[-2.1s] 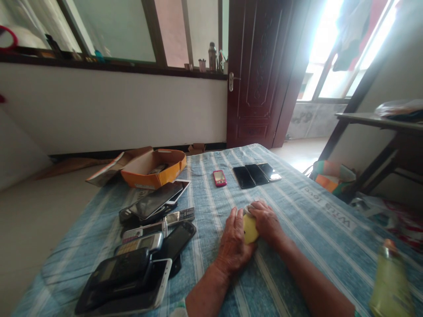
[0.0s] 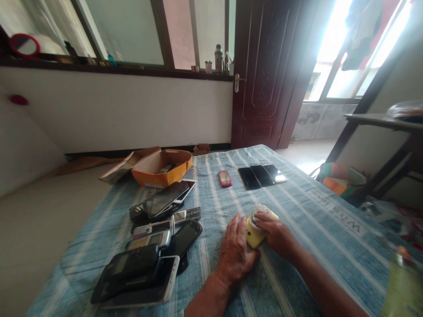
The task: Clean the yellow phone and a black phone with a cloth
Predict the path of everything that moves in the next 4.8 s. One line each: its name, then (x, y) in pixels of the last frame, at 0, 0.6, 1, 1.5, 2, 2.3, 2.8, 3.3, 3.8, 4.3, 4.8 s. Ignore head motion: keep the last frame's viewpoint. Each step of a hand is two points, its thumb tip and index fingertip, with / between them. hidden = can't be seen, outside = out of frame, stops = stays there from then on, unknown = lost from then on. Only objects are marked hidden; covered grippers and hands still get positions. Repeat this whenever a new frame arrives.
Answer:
yellow phone: (258, 228) (263, 219) (256, 226) (262, 219) (257, 225) (260, 221) (261, 221) (262, 221) (255, 227) stops
small whitish cloth: (256, 219) (248, 212) (256, 210) (254, 215) (266, 218) (256, 227) (251, 224) (248, 217) (254, 212) (262, 208) (256, 208)
left hand: (252, 251)/(245, 218) (249, 243)/(244, 215) (250, 244)/(243, 216) (249, 243)/(245, 216) (252, 245)/(245, 217) (249, 247)/(245, 216) (248, 246)/(242, 215) (251, 245)/(242, 214) stops
right hand: (264, 227)/(250, 226) (245, 231)/(235, 230) (262, 213)/(251, 211) (254, 233)/(241, 226) (274, 229)/(260, 218) (256, 248)/(241, 240) (248, 248)/(237, 249) (242, 239)/(233, 238) (260, 213)/(250, 214) (266, 211)/(257, 208) (259, 210)/(255, 214)

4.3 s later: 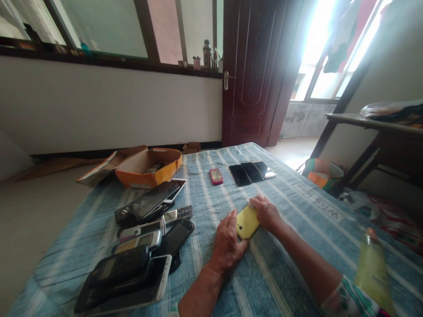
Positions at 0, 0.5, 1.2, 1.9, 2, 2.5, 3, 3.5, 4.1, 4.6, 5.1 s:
yellow phone: (248, 221) (247, 222) (248, 220) (244, 217) (244, 216) (242, 215) (243, 214) (244, 213) (244, 213) (243, 220) (244, 211)
small whitish cloth: (252, 204) (247, 204) (252, 204) (251, 209) (248, 215) (248, 214) (249, 218) (250, 223) (250, 224) (239, 199) (251, 219)
left hand: (243, 238)/(237, 211) (243, 238)/(237, 209) (242, 238)/(239, 212) (245, 236)/(237, 214) (245, 234)/(238, 214) (245, 237)/(239, 217) (244, 237)/(240, 218) (238, 238)/(239, 217) (233, 231)/(237, 218) (235, 234)/(236, 216) (233, 230)/(236, 216)
right hand: (257, 207)/(248, 205) (249, 206)/(246, 210) (258, 207)/(253, 206) (252, 213)/(248, 211) (251, 221)/(246, 220) (251, 221)/(245, 217) (251, 228)/(245, 224) (250, 235)/(244, 235) (248, 234)/(242, 233) (243, 203)/(235, 201) (247, 237)/(232, 229)

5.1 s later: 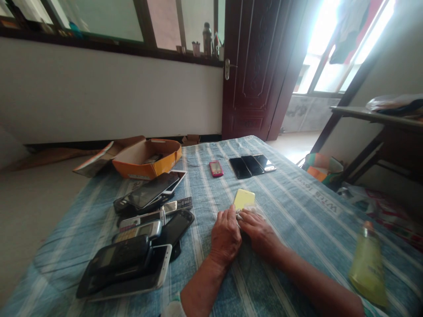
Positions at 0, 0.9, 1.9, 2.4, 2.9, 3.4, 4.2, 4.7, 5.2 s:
yellow phone: (243, 203) (244, 204) (243, 204) (242, 215) (242, 215) (241, 216) (242, 212) (242, 208) (242, 206)
small whitish cloth: (250, 211) (250, 213) (250, 215) (237, 199) (234, 195) (234, 196) (238, 188) (250, 194) (254, 207)
left hand: (232, 221)/(235, 207) (231, 219)/(234, 207) (233, 214)/(235, 207) (236, 214)/(234, 206) (244, 224)/(237, 209) (244, 227)/(238, 215) (245, 228)/(239, 221) stops
right hand: (246, 228)/(232, 221) (243, 234)/(233, 235) (245, 237)/(236, 236) (241, 207)/(232, 203) (235, 201)/(232, 202) (235, 202)/(231, 203) (240, 195)/(235, 193) (253, 199)/(248, 194) (249, 215)/(246, 211)

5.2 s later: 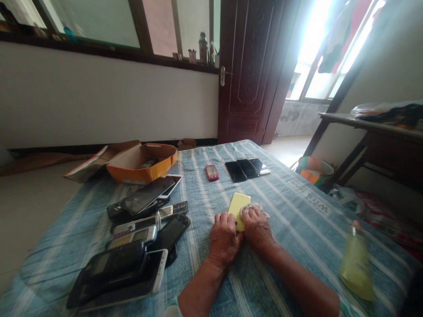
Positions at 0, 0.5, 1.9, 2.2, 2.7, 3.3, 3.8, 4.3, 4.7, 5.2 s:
yellow phone: (238, 210) (239, 208) (238, 217) (237, 218) (240, 204) (240, 211) (239, 212) (241, 211) (244, 204) (249, 208)
small whitish cloth: (250, 210) (250, 214) (237, 198) (233, 201) (237, 209) (244, 203) (240, 206) (251, 201) (239, 212) (245, 212)
left hand: (239, 231)/(236, 224) (234, 232)/(234, 214) (228, 230)/(234, 213) (229, 229)/(232, 210) (228, 229)/(232, 209) (240, 226)/(233, 210) (240, 229)/(234, 212) (241, 232)/(236, 223) (243, 229)/(238, 223) (249, 227)/(241, 216)
right hand: (245, 218)/(243, 214) (244, 223)/(241, 221) (240, 204)/(235, 205) (236, 211)/(227, 206) (238, 221)/(227, 214) (250, 209)/(240, 203) (246, 213)/(235, 207) (256, 206)/(246, 199) (243, 220)/(235, 218) (246, 216)/(241, 221)

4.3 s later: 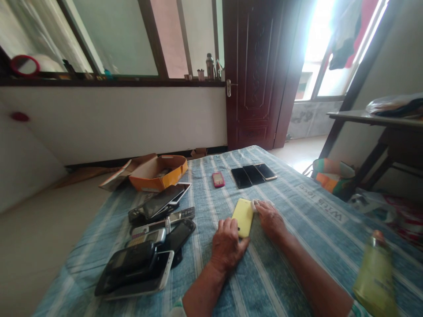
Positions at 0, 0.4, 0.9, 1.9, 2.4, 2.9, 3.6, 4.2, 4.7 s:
small whitish cloth: (255, 206) (241, 217) (248, 217) (254, 223) (244, 225) (245, 227) (247, 221) (249, 220) (248, 224)
left hand: (244, 237)/(239, 228) (246, 234)/(242, 228) (252, 233)/(244, 221) (250, 228)/(250, 214) (238, 222)/(241, 217) (240, 218)/(241, 224) (245, 226)/(241, 222) (245, 225)/(242, 223) (249, 232)/(245, 220)
right hand: (260, 211)/(251, 204) (245, 226)/(238, 223) (248, 221)/(244, 226) (252, 225)/(250, 208) (249, 230)/(246, 209) (247, 230)/(246, 225) (255, 219)/(255, 215) (252, 223)/(253, 212) (251, 223)/(249, 217)

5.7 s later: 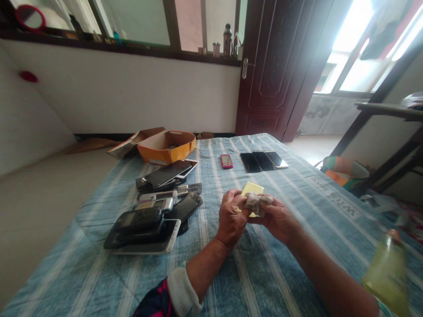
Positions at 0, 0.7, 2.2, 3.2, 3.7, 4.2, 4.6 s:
yellow phone: (251, 192) (250, 198) (246, 204) stops
small whitish cloth: (256, 204) (258, 199) (246, 194) (244, 183) (241, 188) (241, 185) (247, 182)
left hand: (251, 204)/(252, 203) (252, 216)/(244, 196) (251, 220)/(237, 205) stops
right hand: (260, 203)/(255, 198) (262, 201)/(252, 196) (248, 193)/(239, 195) (249, 184)/(241, 184) (246, 190)/(240, 194) (247, 186)/(240, 187) (250, 184)/(245, 185)

